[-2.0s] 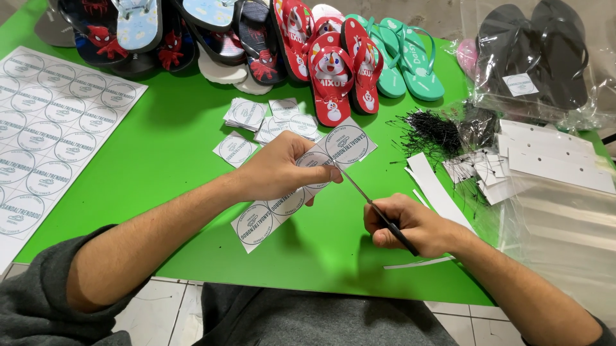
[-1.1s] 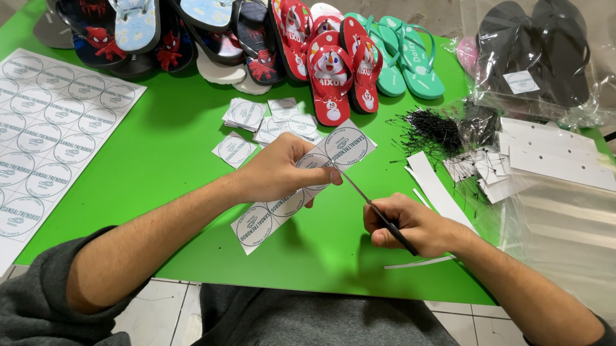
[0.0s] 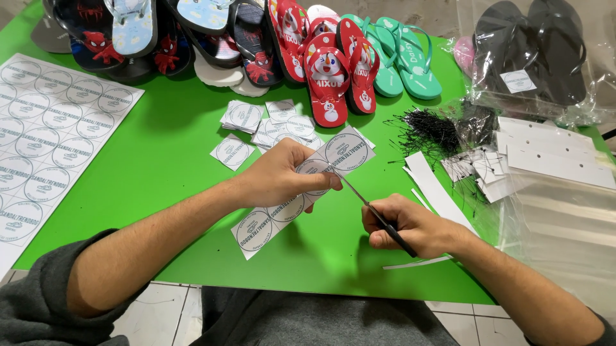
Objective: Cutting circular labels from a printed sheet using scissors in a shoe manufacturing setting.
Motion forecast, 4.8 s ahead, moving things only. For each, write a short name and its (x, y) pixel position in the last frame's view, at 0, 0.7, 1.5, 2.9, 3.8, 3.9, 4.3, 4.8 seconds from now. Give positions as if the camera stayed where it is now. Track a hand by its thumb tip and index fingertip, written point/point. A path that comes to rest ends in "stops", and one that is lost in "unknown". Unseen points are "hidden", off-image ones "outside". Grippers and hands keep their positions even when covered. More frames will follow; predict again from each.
strip of printed circular labels: (299, 193) (301, 195) (301, 198) (305, 199) (306, 201) (307, 200) (305, 202) (307, 206)
left hand: (338, 183)/(322, 196) (340, 184)/(326, 197) (342, 188)/(327, 200) (347, 188)/(334, 198) (347, 190)/(336, 200) (351, 192)/(330, 203) (351, 194)/(332, 204) (352, 195)/(350, 204)

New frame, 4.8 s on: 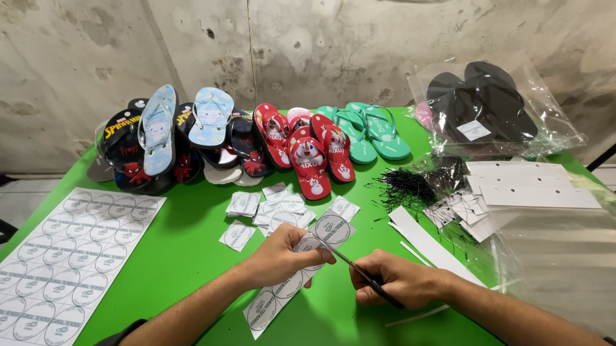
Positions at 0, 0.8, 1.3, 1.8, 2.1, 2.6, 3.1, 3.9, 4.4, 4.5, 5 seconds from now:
black-handled scissors: (362, 273) (360, 273) (361, 274) (361, 275) (362, 269) (364, 250) (365, 247) (380, 236) (384, 232) (385, 230) (377, 253)
strip of printed circular labels: (296, 273) (298, 275) (298, 274) (284, 286) (286, 286) (300, 299) (304, 304) (319, 272) (321, 268) (321, 266) (296, 228)
left hand: (333, 257)/(334, 265) (335, 260)/(336, 267) (336, 263)/(330, 271) (334, 265)/(335, 268) (335, 260)/(334, 266) (350, 281)/(334, 289) (348, 282)/(339, 292) (341, 273)/(308, 283) (337, 269)/(308, 283) (336, 267)/(309, 282) (309, 224)/(296, 244)
right hand: (353, 299)/(371, 293) (354, 300)/(369, 295) (352, 301)/(370, 295) (353, 306)/(352, 305) (355, 299)/(352, 297) (345, 274)/(353, 270) (345, 268)/(349, 269) (358, 246)/(359, 247) (362, 241)/(363, 243) (362, 239)/(364, 242) (370, 277)/(380, 280)

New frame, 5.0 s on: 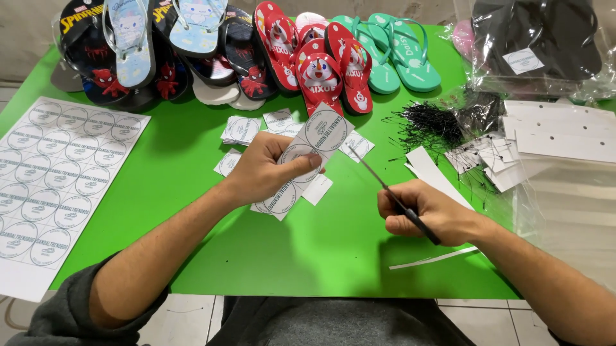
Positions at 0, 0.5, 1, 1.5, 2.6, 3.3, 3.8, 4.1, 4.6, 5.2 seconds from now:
black-handled scissors: (393, 196) (385, 210) (381, 210) (384, 208) (382, 210) stops
strip of printed circular labels: (305, 161) (312, 175) (315, 177) (307, 164) (310, 172) (310, 173) (308, 174) (309, 175) stops
left hand: (321, 159)/(304, 181) (331, 173)/(317, 194) (329, 175)/(317, 193) (321, 158)/(305, 181) (325, 169)/(317, 187) (328, 170)/(320, 189) (328, 172)/(320, 191) (330, 173)/(319, 192) (328, 174)/(319, 189) (327, 179)/(317, 195)
right hand: (382, 220)/(392, 225) (373, 234)/(388, 239) (371, 237)/(386, 240) (376, 238)/(394, 238) (372, 237)/(391, 240) stops

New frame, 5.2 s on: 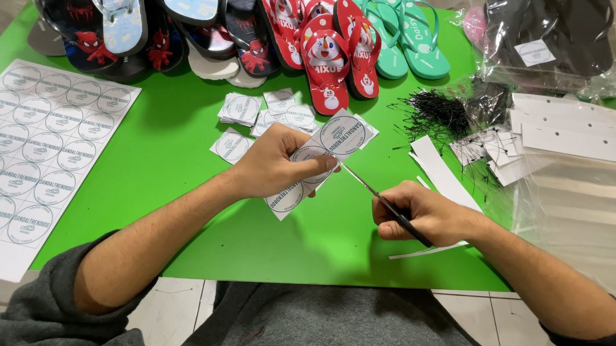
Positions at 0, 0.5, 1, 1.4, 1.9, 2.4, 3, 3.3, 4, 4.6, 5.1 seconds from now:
left hand: (335, 165)/(323, 181) (334, 159)/(323, 176) (337, 163)/(326, 180) (338, 166)/(325, 182) (337, 167)/(323, 187) (337, 167)/(321, 189) (337, 165)/(317, 186) (335, 166)/(318, 187) (335, 168)/(316, 188) stops

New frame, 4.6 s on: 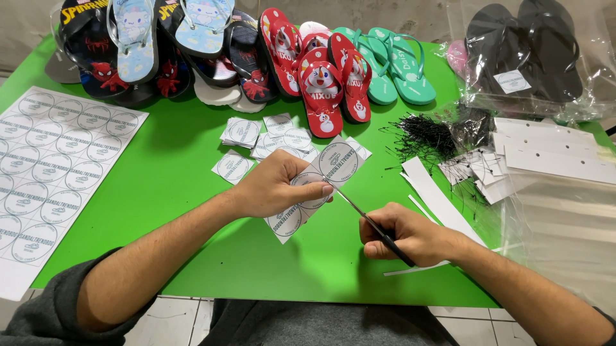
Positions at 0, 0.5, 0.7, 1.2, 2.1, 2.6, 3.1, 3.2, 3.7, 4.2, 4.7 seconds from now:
left hand: (330, 187)/(311, 208) (332, 188)/(312, 210) (332, 188)/(312, 210) (333, 189)/(311, 210) (335, 190)/(313, 211) (335, 185)/(314, 205) (334, 189)/(334, 201) (335, 189)/(335, 199) (334, 193)/(333, 202) (340, 192)/(317, 212) (340, 195)/(321, 213)

